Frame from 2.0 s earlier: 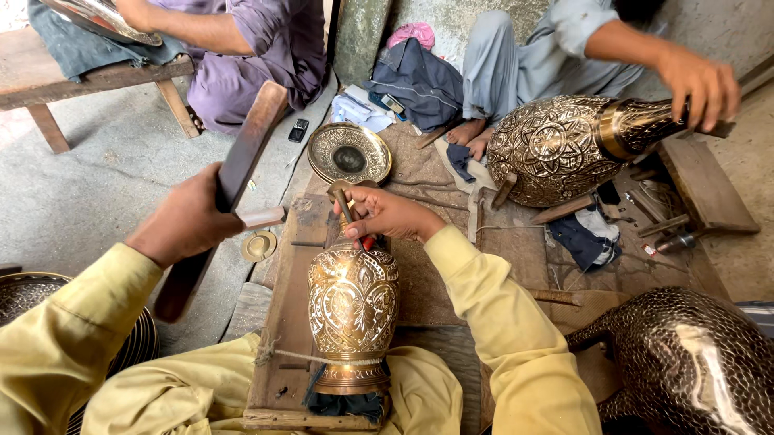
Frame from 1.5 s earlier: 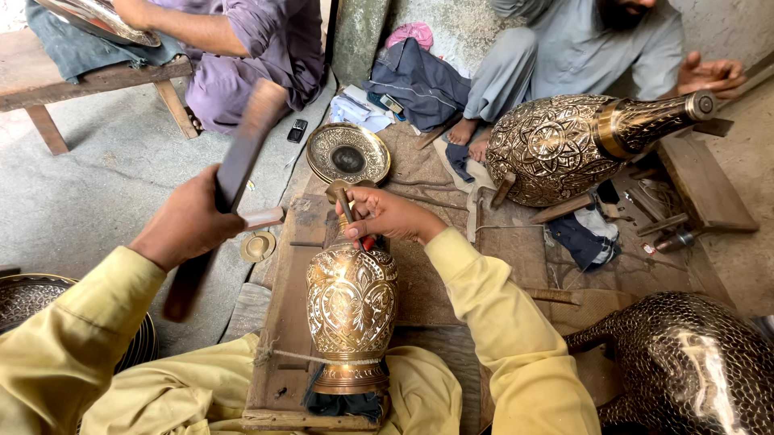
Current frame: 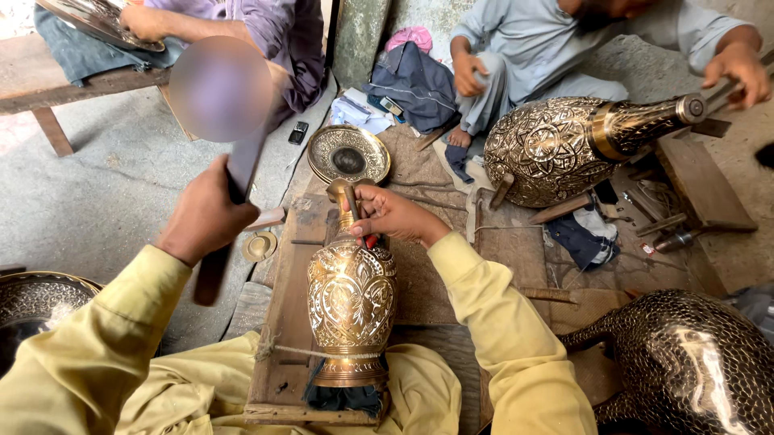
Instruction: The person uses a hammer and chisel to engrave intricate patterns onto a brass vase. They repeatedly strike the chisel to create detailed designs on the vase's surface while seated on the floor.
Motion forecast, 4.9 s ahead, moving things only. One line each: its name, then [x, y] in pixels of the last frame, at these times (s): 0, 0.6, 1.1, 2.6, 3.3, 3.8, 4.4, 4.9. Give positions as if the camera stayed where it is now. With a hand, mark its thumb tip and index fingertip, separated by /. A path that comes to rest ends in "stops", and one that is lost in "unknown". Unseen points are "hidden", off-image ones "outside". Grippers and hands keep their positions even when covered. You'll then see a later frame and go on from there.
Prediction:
flat wooden mallet stick: [239, 184] [257, 184] [256, 175] [281, 168] [267, 185] [301, 160] [297, 176] [248, 209]
small metal chisel with red band: [356, 213] [359, 211] [361, 209] [370, 213] [376, 214] [384, 215] [382, 219] [369, 220]
left hand: [256, 211]/[246, 172] [255, 212]/[269, 182] [277, 210]/[270, 168] [279, 195]/[288, 156] [278, 180]/[300, 172] [307, 167]/[321, 156] [285, 194]/[314, 134] [246, 236]/[255, 181]
right hand: [353, 230]/[345, 210] [357, 230]/[350, 207] [360, 230]/[353, 208] [364, 229]/[362, 209] [368, 229]/[368, 209] [375, 226]/[381, 208] [375, 233]/[372, 204] [365, 240]/[360, 216]

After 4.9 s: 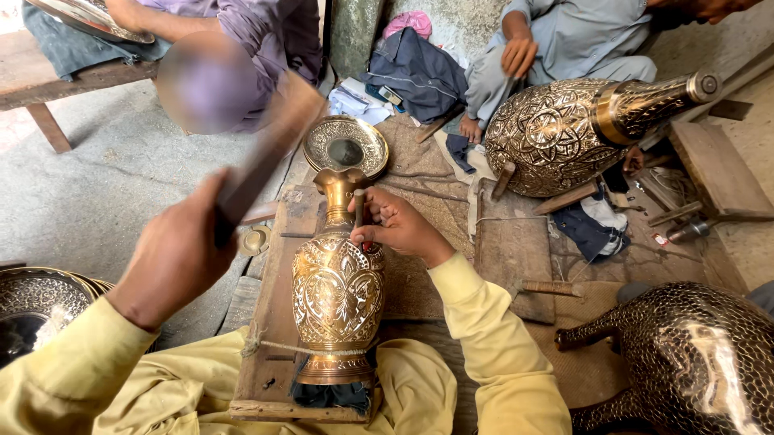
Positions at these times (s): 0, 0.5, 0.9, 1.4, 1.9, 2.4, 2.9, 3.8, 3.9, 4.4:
flat wooden mallet stick: [232, 208] [236, 200] [234, 215] [235, 209] [246, 198] [263, 184] [280, 182] [313, 152] [294, 176] [318, 181]
small metal chisel with red band: [359, 216] [356, 221] [358, 221] [361, 221] [367, 217] [375, 220] [379, 223] [384, 223] stops
left hand: [232, 235]/[239, 179] [244, 230]/[246, 175] [229, 227]/[246, 178] [238, 216]/[265, 169] [259, 198]/[278, 163] [273, 180]/[302, 159] [296, 171]/[310, 167] [304, 169]/[326, 154] [307, 173]/[330, 164] [331, 166]/[337, 161]
right hand: [356, 236]/[351, 212] [353, 243]/[346, 220] [352, 243]/[346, 221] [358, 237]/[352, 217] [361, 234]/[358, 215] [367, 233]/[371, 215] [370, 232]/[375, 216] [372, 234]/[378, 217] stops

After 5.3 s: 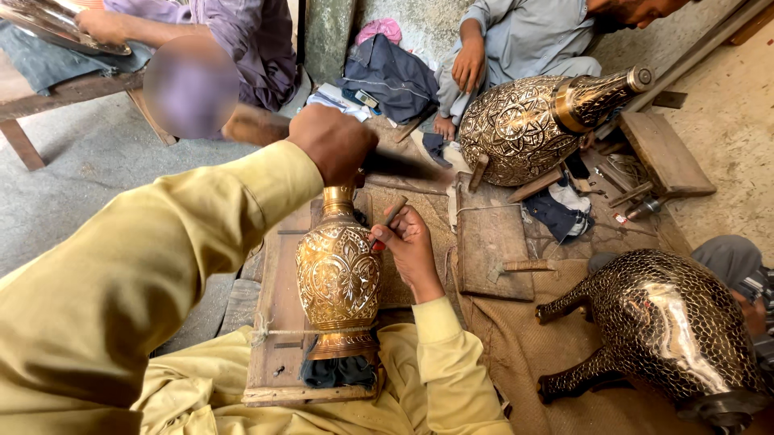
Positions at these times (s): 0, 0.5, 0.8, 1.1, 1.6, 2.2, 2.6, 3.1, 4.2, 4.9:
flat wooden mallet stick: [339, 147] [337, 147] [312, 181] [266, 244] [298, 152] [347, 120] [333, 127] [327, 127] [327, 117] [305, 130]
small metal chisel with red band: [389, 224] [391, 225] [401, 224] [389, 209] [378, 204] [377, 202] [375, 204] [374, 205] [372, 203] [368, 201]
left hand: [353, 174]/[360, 157] [362, 160]/[360, 161] [317, 191]/[332, 179] [289, 271]/[280, 243] [284, 158]/[308, 145] [351, 134]/[352, 126] [344, 154]/[347, 139] [343, 139]/[341, 136] [336, 132]/[341, 128] [318, 140]/[324, 137]
right hand: [377, 227]/[385, 215] [378, 228]/[388, 215] [387, 222]/[400, 212] [377, 209]/[388, 200] [362, 204]/[376, 202] [358, 207]/[372, 201] [357, 209]/[370, 203] [355, 208]/[368, 201] [354, 208]/[366, 200] [351, 209]/[361, 200]

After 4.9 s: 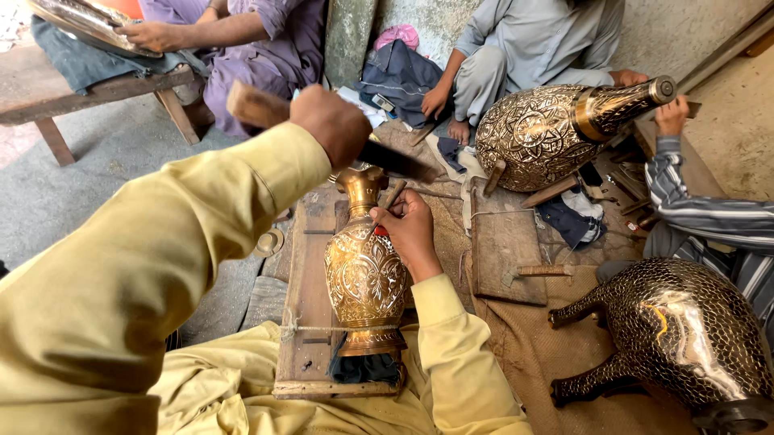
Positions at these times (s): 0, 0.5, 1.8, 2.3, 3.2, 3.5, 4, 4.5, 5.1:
flat wooden mallet stick: [333, 133] [317, 144] [316, 157] [291, 177] [274, 188] [319, 163] [308, 171] [324, 165] [304, 166]
small metal chisel with red band: [389, 204] [387, 206] [382, 204] [377, 205] [373, 206] [389, 217] [388, 219] [386, 214] [382, 215]
left hand: [345, 143]/[350, 141] [333, 146]/[335, 146] [329, 152]/[335, 150] [298, 169]/[309, 162] [280, 188]/[290, 180] [308, 171]/[320, 155] [333, 167]/[334, 162] [330, 166]/[334, 159] [317, 162]/[322, 158]
right hand: [372, 212]/[382, 203] [370, 212]/[381, 206] [366, 214]/[377, 204] [365, 214]/[372, 202] [361, 217]/[365, 203] [371, 217]/[385, 217] [371, 218]/[385, 219] [366, 218]/[380, 219] [364, 219]/[375, 216]

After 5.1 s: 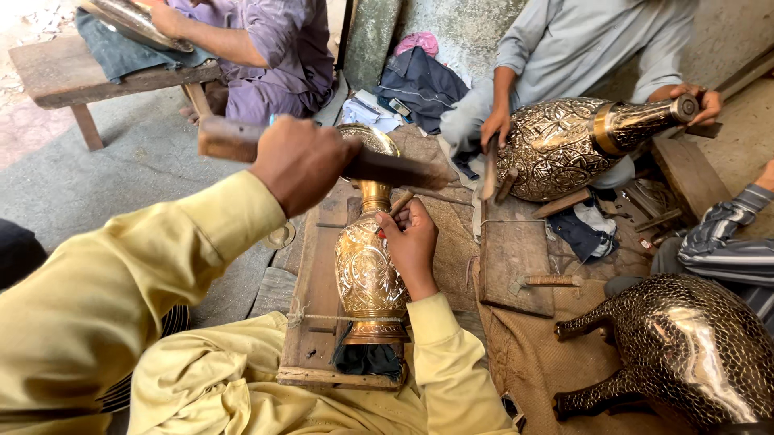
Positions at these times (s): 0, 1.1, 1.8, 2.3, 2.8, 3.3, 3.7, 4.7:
flat wooden mallet stick: [324, 156] [306, 163] [328, 156] [316, 152] [314, 159] [301, 166] [307, 176] [277, 230]
small metal chisel with red band: [395, 210] [392, 210] [389, 210] [384, 210] [380, 210] [379, 210] [379, 208] [405, 201]
left hand: [337, 153]/[342, 149] [315, 164]/[323, 161] [314, 171]/[328, 161] [301, 177]/[316, 152] [302, 178]/[315, 146] [293, 175]/[314, 148] [296, 185]/[315, 158] [265, 240]/[277, 223]
right hand: [377, 213]/[388, 211] [374, 217]/[384, 214] [371, 218]/[383, 215] [368, 220]/[377, 216] [366, 222]/[373, 217] [366, 223]/[373, 218] [362, 225]/[369, 216] [390, 206]/[393, 199]

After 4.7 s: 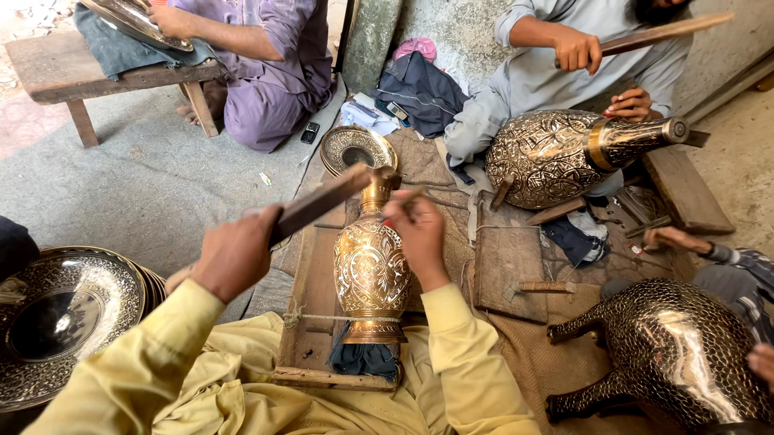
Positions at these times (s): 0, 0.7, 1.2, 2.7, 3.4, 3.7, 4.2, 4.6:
flat wooden mallet stick: [276, 227] [265, 401] hidden [266, 391] [221, 333] [242, 319] [256, 302] [258, 304]
small metal chisel with red band: [403, 203] [412, 354] [415, 344] [441, 274] [325, 221] [318, 234] stops
left hand: [263, 237]/[275, 221] [275, 341]/[272, 335] [394, 203]/[372, 193] [274, 327]/[266, 317] [246, 361]/[227, 335] [262, 348]/[238, 321] [270, 331]/[246, 298] [273, 337]/[247, 303]
right hand: [388, 207]/[391, 200] [402, 356]/[407, 339] [402, 332]/[404, 335] [436, 291]/[427, 278] [334, 240]/[313, 215] [333, 248]/[306, 231] [333, 251]/[313, 240] [333, 251]/[323, 238]

